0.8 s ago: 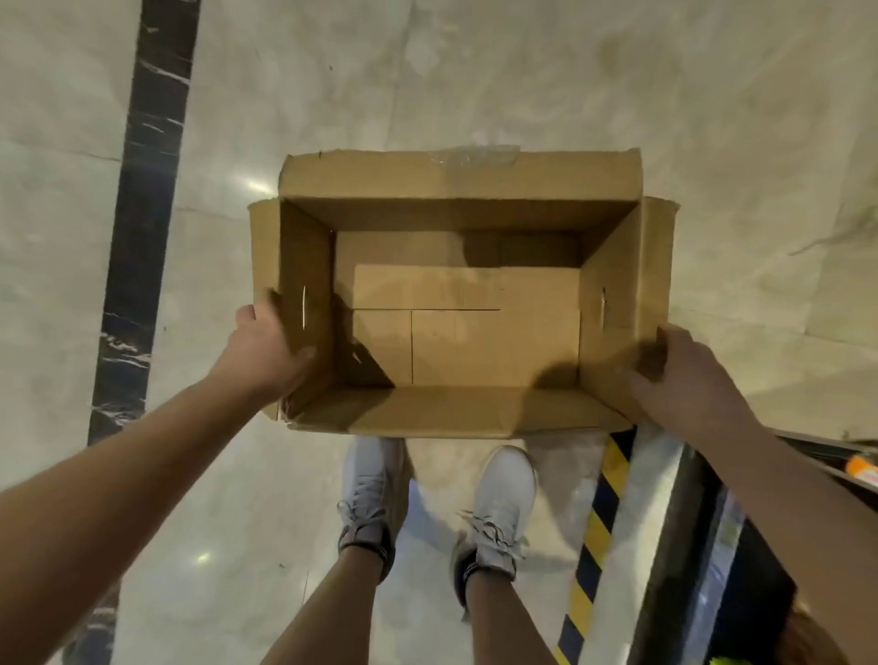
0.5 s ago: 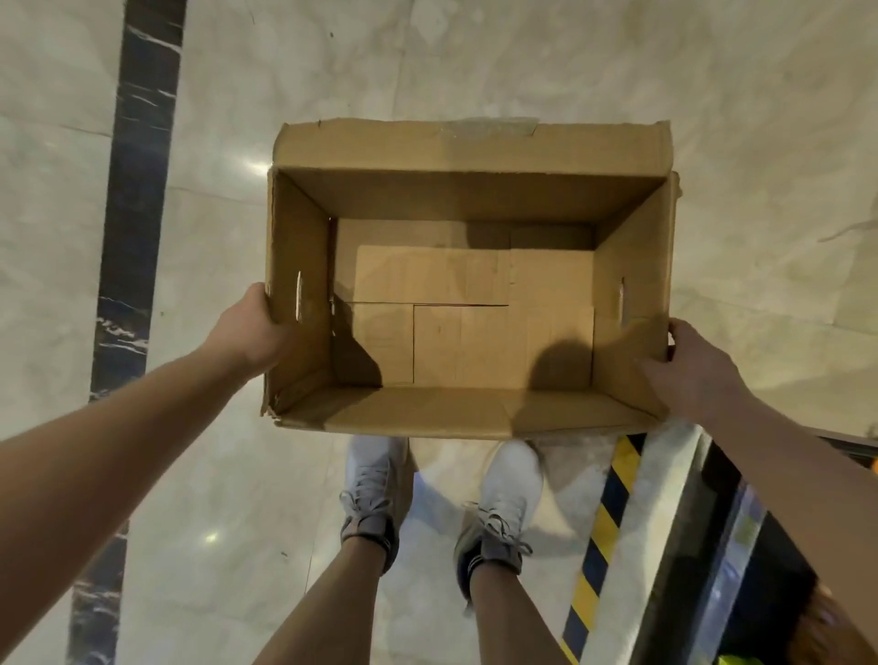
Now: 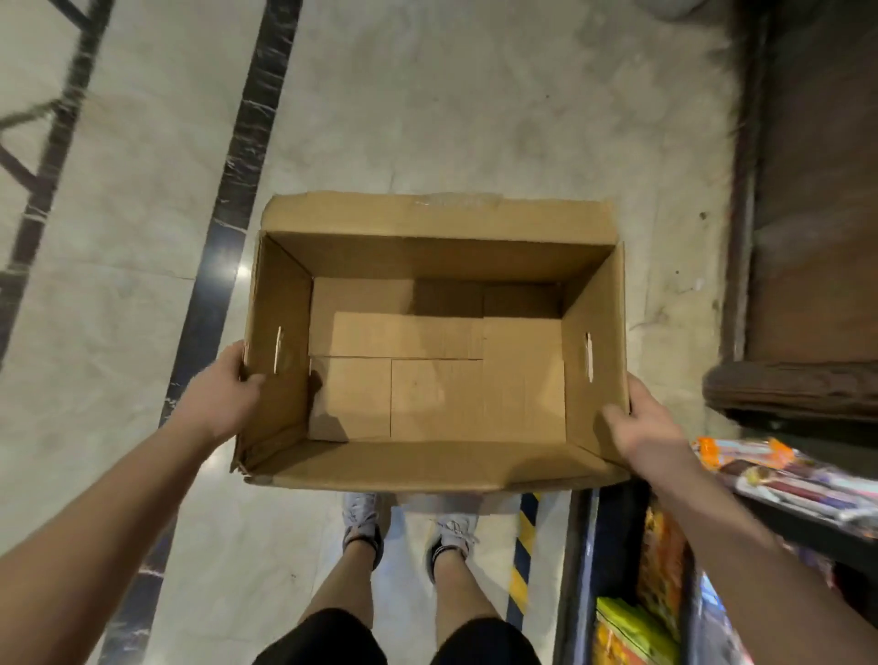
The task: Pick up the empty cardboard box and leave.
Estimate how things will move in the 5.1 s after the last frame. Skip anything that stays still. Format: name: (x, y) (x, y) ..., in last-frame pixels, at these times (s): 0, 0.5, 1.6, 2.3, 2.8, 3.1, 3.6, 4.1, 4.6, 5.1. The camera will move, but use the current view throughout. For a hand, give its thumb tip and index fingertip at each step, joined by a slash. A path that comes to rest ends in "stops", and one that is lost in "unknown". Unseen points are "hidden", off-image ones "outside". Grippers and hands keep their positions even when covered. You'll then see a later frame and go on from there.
empty brown cardboard box: (436, 346) (398, 465) hidden hidden hidden hidden hidden hidden hidden hidden
left hand: (259, 372)/(262, 352) outside unknown
right hand: (606, 401)/(609, 367) outside unknown

